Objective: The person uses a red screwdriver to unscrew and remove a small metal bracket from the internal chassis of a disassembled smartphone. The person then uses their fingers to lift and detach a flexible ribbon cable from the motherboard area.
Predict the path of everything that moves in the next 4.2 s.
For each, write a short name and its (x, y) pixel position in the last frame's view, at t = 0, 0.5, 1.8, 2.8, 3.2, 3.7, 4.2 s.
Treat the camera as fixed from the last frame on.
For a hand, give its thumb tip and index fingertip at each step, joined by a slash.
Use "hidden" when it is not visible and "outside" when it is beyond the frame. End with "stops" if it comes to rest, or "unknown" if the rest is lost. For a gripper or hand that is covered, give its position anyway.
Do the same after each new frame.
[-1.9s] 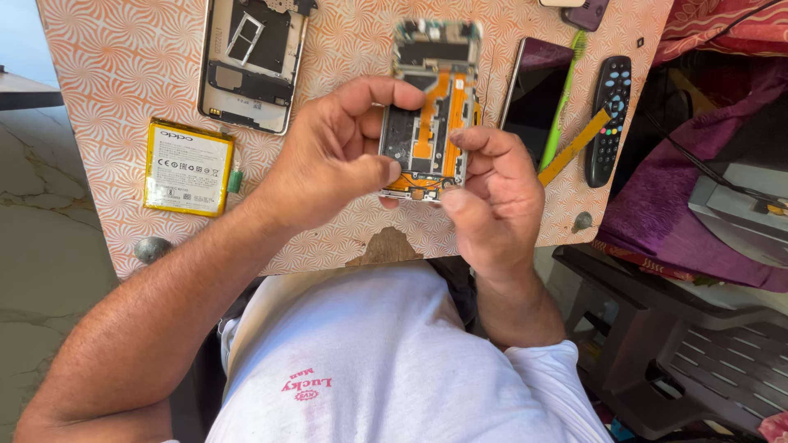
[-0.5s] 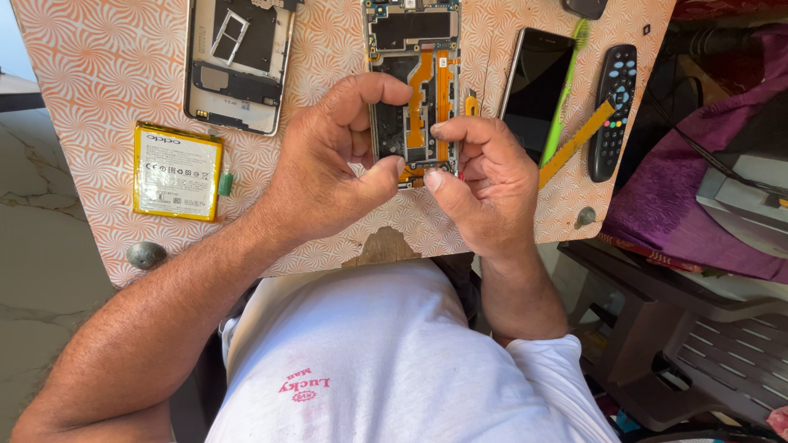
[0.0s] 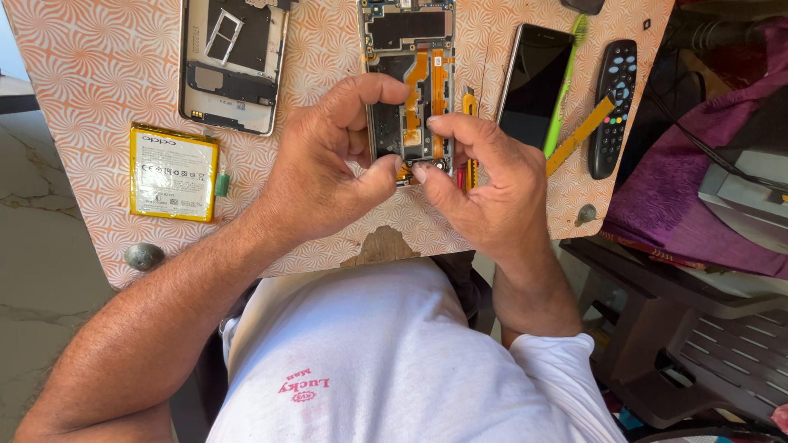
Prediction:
opened smartphone chassis with orange ribbon cables: (409, 91) (409, 91) (404, 80) (413, 106) (414, 105) (415, 118) (424, 137)
red precision screwdriver: (461, 177) (461, 177) (457, 181) (502, 212) (501, 204) (496, 199) (506, 213)
left hand: (392, 161)/(401, 92) (395, 163)/(399, 96) (393, 148)/(391, 82) (390, 151)/(403, 92) (392, 153)/(404, 93) (391, 154)/(411, 97) (389, 164)/(420, 115)
right hand: (420, 168)/(437, 123) (423, 160)/(437, 123) (461, 203)/(447, 181) (499, 239)/(489, 196) (500, 221)/(491, 189) (498, 215)/(483, 188) (510, 230)/(499, 199)

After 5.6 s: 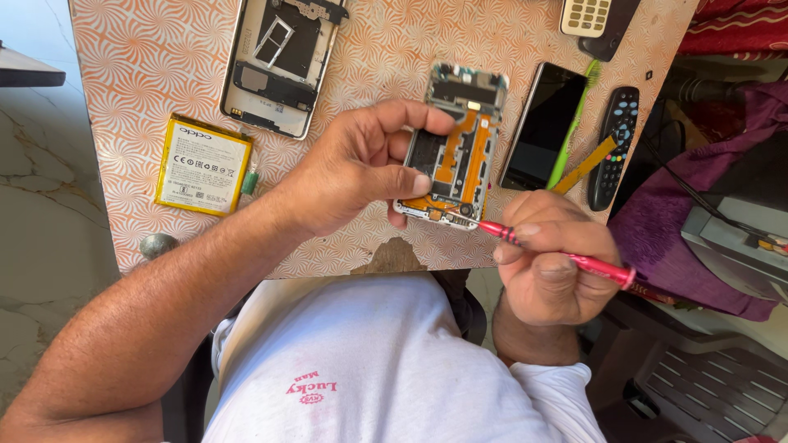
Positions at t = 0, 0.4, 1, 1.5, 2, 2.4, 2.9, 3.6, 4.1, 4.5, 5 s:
opened smartphone chassis with orange ribbon cables: (452, 146) (450, 126) (449, 126) (448, 126) (451, 123) (454, 108) (464, 108) (464, 107) (464, 110) (456, 121) (459, 119)
red precision screwdriver: (542, 250) (517, 236) (515, 230) (519, 229) (552, 230) (551, 232) (524, 232) (506, 235) (538, 236) (549, 239) (545, 234)
left hand: (423, 184)/(448, 128) (426, 179)/(446, 115) (425, 179)/(445, 116) (426, 179)/(442, 117) (425, 180)/(443, 115) (434, 173)/(444, 122) (425, 165)/(444, 132) (424, 167)/(440, 140) (421, 164)/(444, 134) stops
right hand: (558, 267)/(538, 237) (523, 249)/(508, 226) (517, 242)/(504, 218) (522, 240)/(510, 216) (561, 243)/(548, 217) (562, 248)/(544, 221) (530, 251)/(516, 222) (510, 253)/(496, 226) (549, 261)/(533, 225) (526, 245)/(554, 225) (518, 230)/(547, 220)

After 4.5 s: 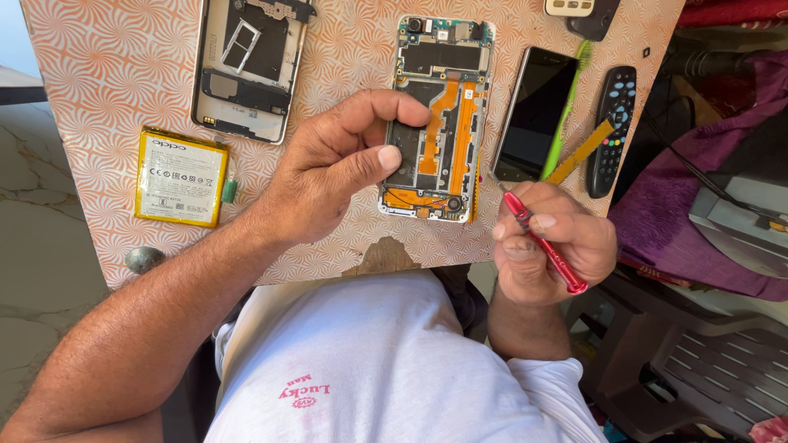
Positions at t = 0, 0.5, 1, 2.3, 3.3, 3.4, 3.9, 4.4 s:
opened smartphone chassis with orange ribbon cables: (436, 118) (440, 116) (438, 108) (456, 133) (462, 131) (462, 131) (460, 129) (452, 120)
red precision screwdriver: (538, 236) (534, 231) (533, 189) (551, 203) (546, 210) (546, 209) (543, 208) (503, 208)
left hand: (395, 156)/(420, 116) (402, 158)/(423, 118) (407, 161)/(425, 125) (410, 194)/(444, 138) (412, 196)/(449, 139) (412, 196)/(449, 139) (409, 196)/(449, 135) (410, 182)/(442, 134)
right hand: (514, 244)/(543, 222) (507, 228)/(535, 217) (473, 207)/(523, 185) (488, 224)/(547, 208) (484, 224)/(540, 215) (483, 225)/(541, 214) (485, 221)/(538, 211) (436, 212)/(485, 207)

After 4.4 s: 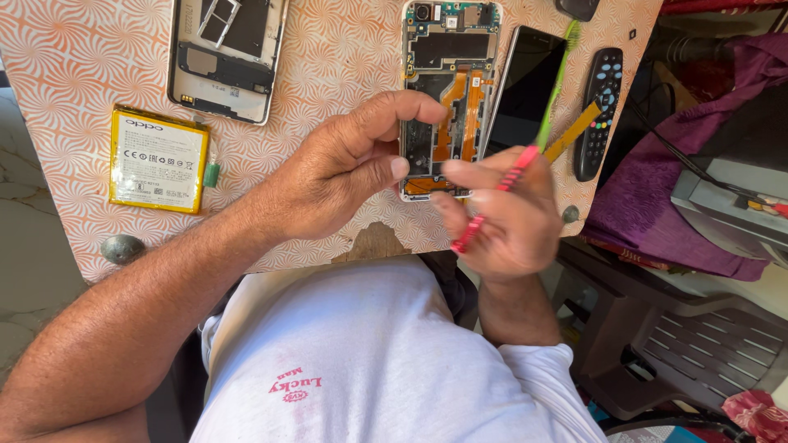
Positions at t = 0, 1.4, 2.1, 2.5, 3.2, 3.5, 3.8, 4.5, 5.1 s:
opened smartphone chassis with orange ribbon cables: (447, 101) (424, 87) (414, 78) (415, 77) (419, 83) (420, 94) (422, 88) (426, 86) (411, 76)
red precision screwdriver: (500, 192) (521, 225) (460, 232) (459, 233) (460, 229) (462, 223) (467, 222) (494, 241) (409, 206)
left hand: (403, 166)/(437, 116) (384, 158)/(417, 111) (377, 146)/(409, 117) (379, 146)/(411, 115) (378, 151)/(411, 130) (387, 172)/(414, 137) (387, 182)/(414, 139) (390, 171)/(411, 137) (377, 158)/(403, 126)
right hand: (431, 197)/(482, 190) (524, 283)/(509, 224) (455, 247)/(448, 224) (452, 249)/(445, 227) (451, 248)/(448, 224) (455, 247)/(453, 220) (457, 245)/(455, 219) (497, 275)/(477, 233) (405, 222)/(393, 206)

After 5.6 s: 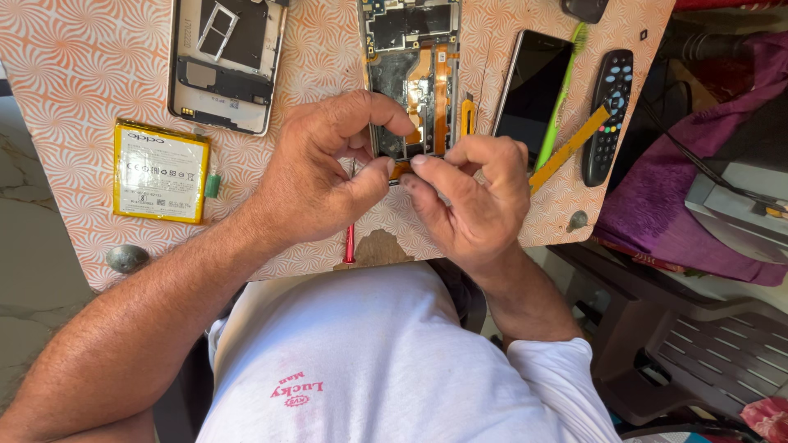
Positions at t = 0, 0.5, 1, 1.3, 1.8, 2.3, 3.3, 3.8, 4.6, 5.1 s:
left hand: (380, 160)/(405, 131) (375, 154)/(404, 135) (376, 146)/(403, 133) (372, 148)/(402, 133) (373, 161)/(404, 136) (383, 167)/(408, 135) (387, 166)/(406, 138) (384, 167)/(407, 139) (381, 166)/(398, 146) (387, 166)/(393, 132)
right hand: (401, 180)/(421, 163) (420, 171)/(434, 160) (417, 182)/(429, 166) (416, 190)/(427, 170) (413, 184)/(422, 170) (420, 176)/(436, 162) (422, 169)/(440, 156) (426, 170)/(444, 158) (434, 166)/(452, 154) (438, 163)/(460, 153)

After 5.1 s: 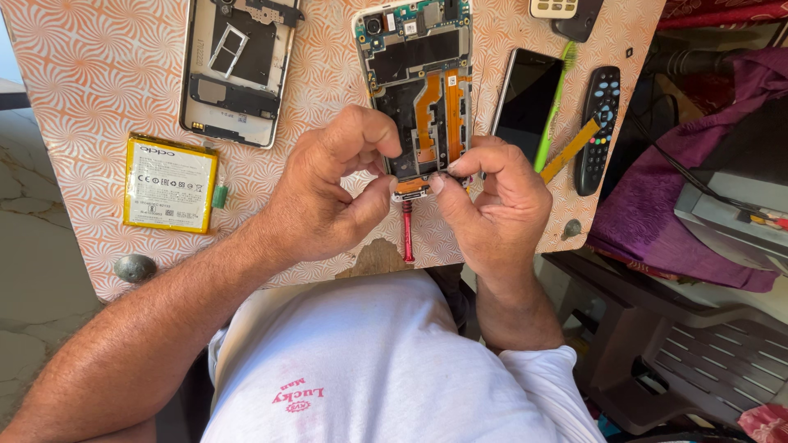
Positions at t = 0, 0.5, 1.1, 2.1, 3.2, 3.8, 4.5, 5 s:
left hand: (387, 182)/(392, 151) (379, 180)/(398, 165) (370, 178)/(394, 148) (409, 181)/(392, 166) (404, 181)/(391, 160) (406, 179)/(391, 160) (404, 174)/(391, 160) (382, 179)/(389, 167)
right hand: (435, 178)/(457, 169) (436, 178)/(477, 156) (438, 180)/(472, 165) (426, 183)/(462, 163) (441, 192)/(436, 172) (437, 188)/(437, 172) (433, 183)/(437, 174) (436, 190)/(442, 183)

